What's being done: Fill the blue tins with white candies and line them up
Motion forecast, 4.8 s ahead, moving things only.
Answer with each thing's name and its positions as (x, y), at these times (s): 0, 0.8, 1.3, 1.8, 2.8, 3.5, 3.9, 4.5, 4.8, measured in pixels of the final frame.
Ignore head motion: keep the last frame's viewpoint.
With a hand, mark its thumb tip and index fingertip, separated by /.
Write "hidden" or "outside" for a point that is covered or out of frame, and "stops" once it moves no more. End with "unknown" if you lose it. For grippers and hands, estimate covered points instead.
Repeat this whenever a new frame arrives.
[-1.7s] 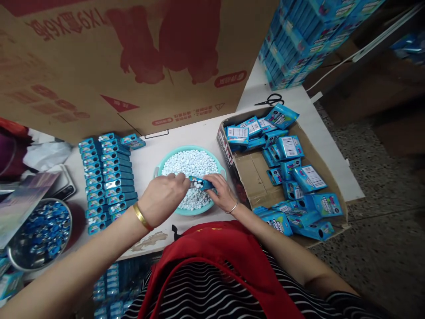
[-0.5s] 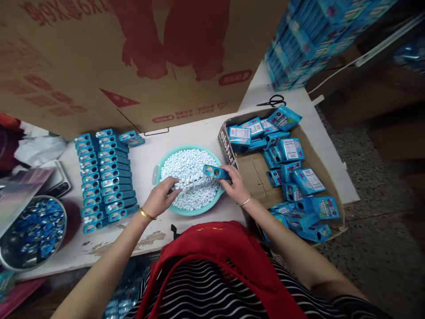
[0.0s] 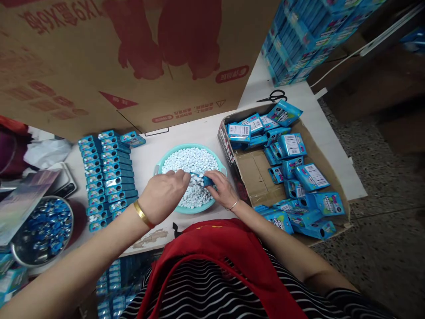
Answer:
metal scoop: (194, 178) (168, 188) (188, 184) (189, 180) (155, 144) (137, 144) (175, 196) (183, 187) (189, 182)
blue candy tin: (204, 180) (209, 174) (215, 170) (202, 177) (162, 148) (135, 147) stops
blue candy tin: (238, 132) (238, 132) (238, 132) (238, 132) (238, 132) (247, 133) (230, 175) (221, 200) (221, 186)
left hand: (181, 182)/(184, 187) (164, 193)/(166, 191) (183, 188)/(183, 184) (178, 188)/(180, 186) (152, 154)/(151, 148) (138, 154)/(135, 152) (169, 202)/(172, 201) (185, 189)/(186, 186) (183, 188)/(182, 184)
right hand: (208, 185)/(202, 176) (212, 180)/(209, 169) (216, 177)/(219, 166) (208, 183)/(201, 174) (233, 138)/(235, 118) (244, 133)/(250, 118) (247, 159)/(227, 163) (227, 198)/(225, 192) (222, 192)/(225, 182)

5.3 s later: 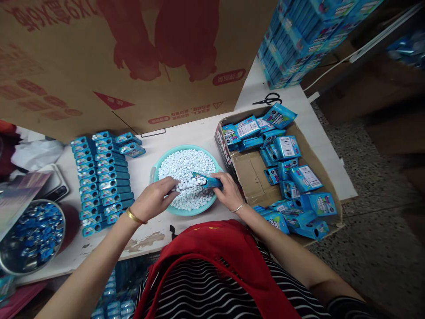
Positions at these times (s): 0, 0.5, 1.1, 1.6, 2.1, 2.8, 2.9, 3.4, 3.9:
blue candy tin: (207, 181) (203, 182) (207, 169) (209, 178) (203, 182) (200, 171) (204, 170) (207, 181) (204, 181)
right hand: (216, 187)/(210, 178) (213, 187)/(207, 179) (208, 179)/(214, 171) (217, 184)/(213, 175) (212, 187)/(207, 179) (204, 180)/(209, 172) (207, 180)/(213, 171) (216, 186)/(211, 178) (214, 187)/(208, 178)

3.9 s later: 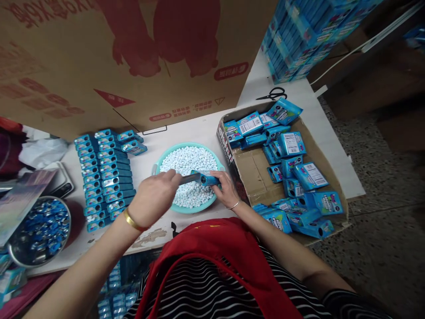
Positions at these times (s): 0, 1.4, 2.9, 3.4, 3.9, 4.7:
metal scoop: (189, 178) (189, 182) (129, 149) (156, 182) (185, 187) (181, 187)
blue candy tin: (205, 179) (203, 180) (131, 151) stops
blue candy tin: (232, 131) (232, 131) (232, 131) (251, 129) (238, 148) (217, 178)
left hand: (173, 185)/(175, 186) (178, 188)/(180, 187) (126, 157)/(125, 152) (148, 187)/(150, 183) (185, 191)/(187, 188) (177, 195)/(178, 190)
right hand: (215, 184)/(209, 176) (213, 186)/(206, 178) (227, 144)/(221, 130) (249, 131)/(248, 119) unknown

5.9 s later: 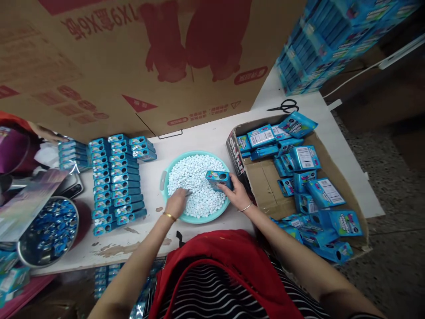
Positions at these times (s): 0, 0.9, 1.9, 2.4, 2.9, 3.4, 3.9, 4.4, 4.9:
metal scoop: (188, 192) (203, 199) (192, 188) (203, 190) (207, 193) (193, 190) (198, 190) (202, 194) (201, 190)
blue candy tin: (218, 179) (216, 195) (221, 179) (218, 184) (212, 189) (212, 180) (224, 180) (212, 190) (211, 194)
left hand: (185, 197)/(187, 195) (190, 205)/(193, 203) (193, 193)/(197, 189) (190, 197)/(195, 191) (188, 198)/(192, 200) (193, 195)/(195, 193) (188, 197)/(191, 190) (190, 199)/(192, 197) (189, 200)/(198, 189)
right hand: (219, 186)/(222, 177) (220, 200)/(214, 190) (221, 186)/(226, 178) (224, 191)/(221, 181) (219, 195)/(215, 185) (214, 185)/(218, 176) (225, 189)/(229, 179) (219, 196)/(214, 187) (214, 198)/(211, 186)

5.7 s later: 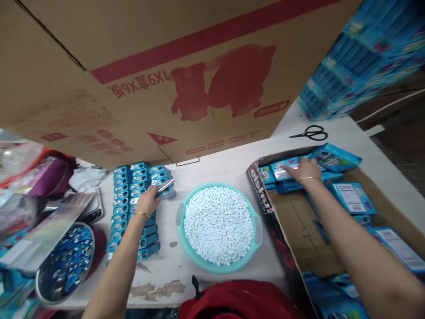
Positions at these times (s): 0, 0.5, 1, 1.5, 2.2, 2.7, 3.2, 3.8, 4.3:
metal scoop: (164, 187) (163, 182) (205, 250) (220, 230) (227, 236) (234, 243) (205, 223) (220, 232) (237, 247)
blue candy tin: (286, 169) (296, 167) (291, 220) outside (261, 233) (241, 234) (241, 216) (254, 231) (239, 233)
left hand: (162, 195)/(161, 190) (168, 192)/(165, 185) (198, 258)/(201, 254) (221, 236)/(222, 231) (215, 245)/(217, 236) (222, 251)/(223, 246) (202, 228)/(204, 225) (210, 238)/(211, 232) (223, 252)/(225, 258)
right hand: (282, 162)/(296, 164) (301, 164)/(311, 157) unknown

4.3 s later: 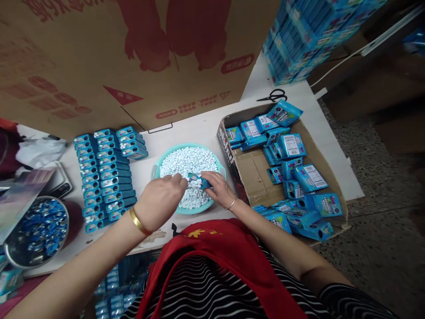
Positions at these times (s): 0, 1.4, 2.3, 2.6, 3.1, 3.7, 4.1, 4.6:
metal scoop: (193, 183) (191, 181) (185, 182) (190, 182) (197, 183) (181, 163) (130, 157) (131, 154)
blue candy tin: (199, 180) (202, 179) (215, 169) (215, 171) (199, 180) (187, 166) (138, 161) (135, 158)
blue candy tin: (293, 145) (293, 145) (293, 145) (293, 145) (293, 145) (293, 145) (281, 142) (255, 153)
left hand: (180, 187)/(183, 193) (180, 186)/(181, 184) (186, 187)/(188, 183) (181, 188)/(181, 182) (178, 188)/(182, 191) (172, 171)/(175, 162) (131, 164)/(128, 161) (133, 161)/(132, 156)
right hand: (206, 187)/(198, 177) (208, 185)/(201, 174) (215, 177)/(218, 166) (216, 179)/(216, 168) (207, 187)/(200, 177) (243, 146)/(252, 132) (263, 142)/(281, 131) (239, 158)/(260, 134)

